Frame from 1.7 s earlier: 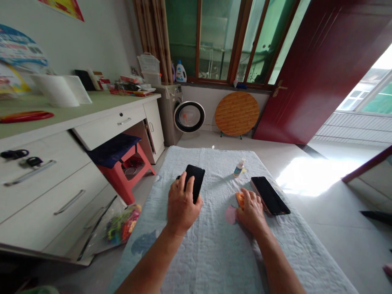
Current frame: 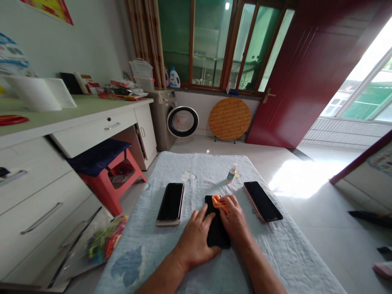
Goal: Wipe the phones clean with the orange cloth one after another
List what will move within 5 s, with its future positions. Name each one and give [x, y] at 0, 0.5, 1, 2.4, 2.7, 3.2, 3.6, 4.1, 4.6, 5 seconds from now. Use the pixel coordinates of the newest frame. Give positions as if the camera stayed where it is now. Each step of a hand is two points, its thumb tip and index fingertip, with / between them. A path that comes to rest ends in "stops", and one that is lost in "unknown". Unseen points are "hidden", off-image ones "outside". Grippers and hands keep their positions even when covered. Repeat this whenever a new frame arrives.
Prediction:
orange cloth: [219, 203] [216, 205] [216, 213] [217, 204] [217, 203] [213, 205] [213, 205] [211, 206] [212, 206] [214, 205]
left hand: [216, 251]/[216, 216] [218, 245]/[215, 207] [218, 246]/[215, 209] [217, 244]/[215, 205] [218, 244]/[215, 205] [217, 243]/[216, 204] [217, 243]/[216, 206] [214, 246]/[214, 208] [214, 246]/[212, 207] [216, 247]/[210, 208]
right hand: [222, 208]/[218, 205] [220, 215]/[212, 212] [219, 219]/[213, 221] [218, 209]/[212, 202] [220, 210]/[212, 203] [218, 213]/[208, 209] [219, 214]/[209, 208] [217, 216]/[207, 209] [216, 214]/[207, 210] [211, 219]/[202, 217]

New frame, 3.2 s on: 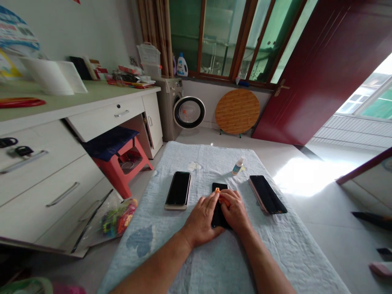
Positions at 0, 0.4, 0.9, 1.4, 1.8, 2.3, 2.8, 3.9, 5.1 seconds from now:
orange cloth: [219, 194] [219, 194] [218, 196] [218, 195] [220, 195] [224, 194] [218, 199] [213, 184] [226, 202]
left hand: [222, 228]/[222, 194] [221, 229]/[222, 195] [219, 231]/[221, 197] [219, 231]/[218, 197] [221, 232]/[216, 197] [221, 232]/[217, 201] [222, 232]/[217, 199] [224, 231]/[217, 204] [224, 231]/[218, 210]
right hand: [224, 202]/[215, 198] [224, 204]/[215, 197] [222, 205]/[213, 198] [221, 203]/[213, 199] [217, 207]/[209, 205] [225, 198]/[220, 195] [222, 204]/[216, 203] [214, 185]/[211, 188] [226, 204]/[224, 209]

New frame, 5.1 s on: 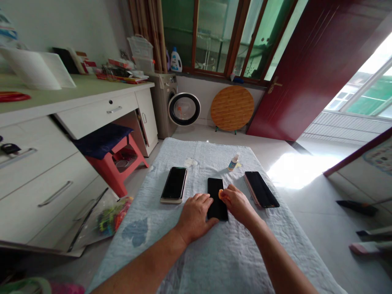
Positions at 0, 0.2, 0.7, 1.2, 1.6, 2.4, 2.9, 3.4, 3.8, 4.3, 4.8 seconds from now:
orange cloth: [222, 194] [222, 213] [220, 180] [211, 176] [216, 175] [225, 189] [230, 215] [226, 217] [210, 216] [224, 215] [219, 186]
left hand: [221, 220]/[215, 201] [220, 221]/[215, 201] [220, 222]/[215, 202] [218, 221]/[214, 202] [219, 222]/[214, 202] [220, 221]/[214, 201] [217, 221]/[214, 201] [212, 206]/[215, 201] [209, 207]/[214, 201] [207, 209]/[216, 201] [218, 222]/[216, 201]
right hand: [223, 196]/[221, 201] [223, 212]/[223, 221] [222, 181]/[219, 183] [213, 176]/[209, 177] [217, 177]/[214, 178] [226, 188]/[224, 190] [230, 215]/[228, 219] [229, 220]/[225, 224] [212, 216]/[209, 219] [226, 217]/[223, 219] [218, 185]/[217, 185]

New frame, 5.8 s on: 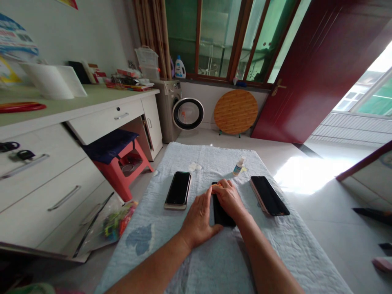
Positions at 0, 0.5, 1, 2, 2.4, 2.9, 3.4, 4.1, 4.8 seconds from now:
orange cloth: [215, 186] [214, 187] [213, 188] [216, 195] [217, 195] [218, 196] [217, 188] [219, 177] hidden
left hand: [220, 226]/[212, 188] [223, 227]/[212, 188] [222, 224]/[215, 199] [222, 224]/[215, 193] [220, 220]/[215, 194] [222, 221]/[216, 194] [224, 221]/[222, 203] [226, 222]/[224, 204] [227, 222]/[225, 204]
right hand: [216, 191]/[211, 194] [213, 193]/[210, 197] [213, 190]/[211, 193] [215, 195]/[213, 200] [220, 211]/[216, 219] [220, 197]/[215, 200] [217, 190]/[214, 192] [219, 177]/[218, 179] [233, 188]/[231, 193]

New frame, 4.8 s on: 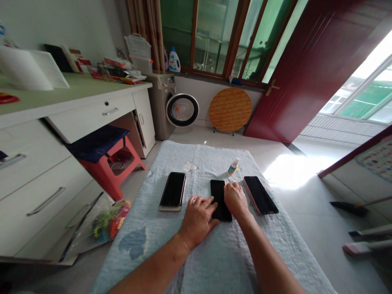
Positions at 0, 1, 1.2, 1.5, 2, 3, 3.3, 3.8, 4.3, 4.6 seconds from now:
orange cloth: hidden [229, 222] [223, 221] [212, 219] [229, 211] [227, 187] [227, 192] [226, 196] [218, 193] [215, 198]
left hand: [221, 222]/[220, 205] [211, 213]/[219, 204] [212, 212]/[219, 205] [214, 212]/[220, 205] [218, 224]/[219, 206] [220, 224]/[218, 197] [221, 222]/[218, 196] [219, 218]/[216, 195] [218, 217]/[214, 188] [217, 217]/[214, 188]
right hand: [227, 188]/[225, 193] [231, 224]/[228, 225] [224, 221]/[220, 224] [215, 219]/[212, 221] [229, 210]/[230, 213] [229, 187]/[225, 188] [229, 192]/[228, 197] [226, 197]/[223, 198] [220, 196]/[215, 197] [219, 204]/[212, 202]

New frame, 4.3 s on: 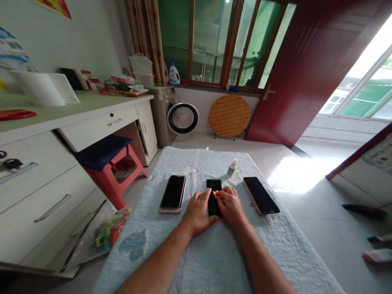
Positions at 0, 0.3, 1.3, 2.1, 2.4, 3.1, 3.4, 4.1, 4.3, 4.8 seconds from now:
orange cloth: [217, 194] [214, 199] [216, 182] [219, 213] [219, 192] [216, 188] [224, 191] [228, 196] stops
left hand: [217, 219]/[213, 190] [217, 219]/[213, 189] [221, 219]/[214, 196] [222, 220]/[212, 189] [222, 222]/[212, 189] [222, 222]/[211, 189] [222, 220]/[214, 195] [226, 221]/[213, 194] [225, 221]/[213, 193] [222, 216]/[214, 197]
right hand: [219, 197]/[214, 199] [218, 205]/[211, 203] [217, 182]/[213, 182] [220, 214]/[218, 222] [220, 193]/[217, 196] [218, 193]/[212, 190] [227, 197]/[222, 194] [228, 194]/[224, 191] [228, 194]/[225, 189] [228, 193]/[224, 186]

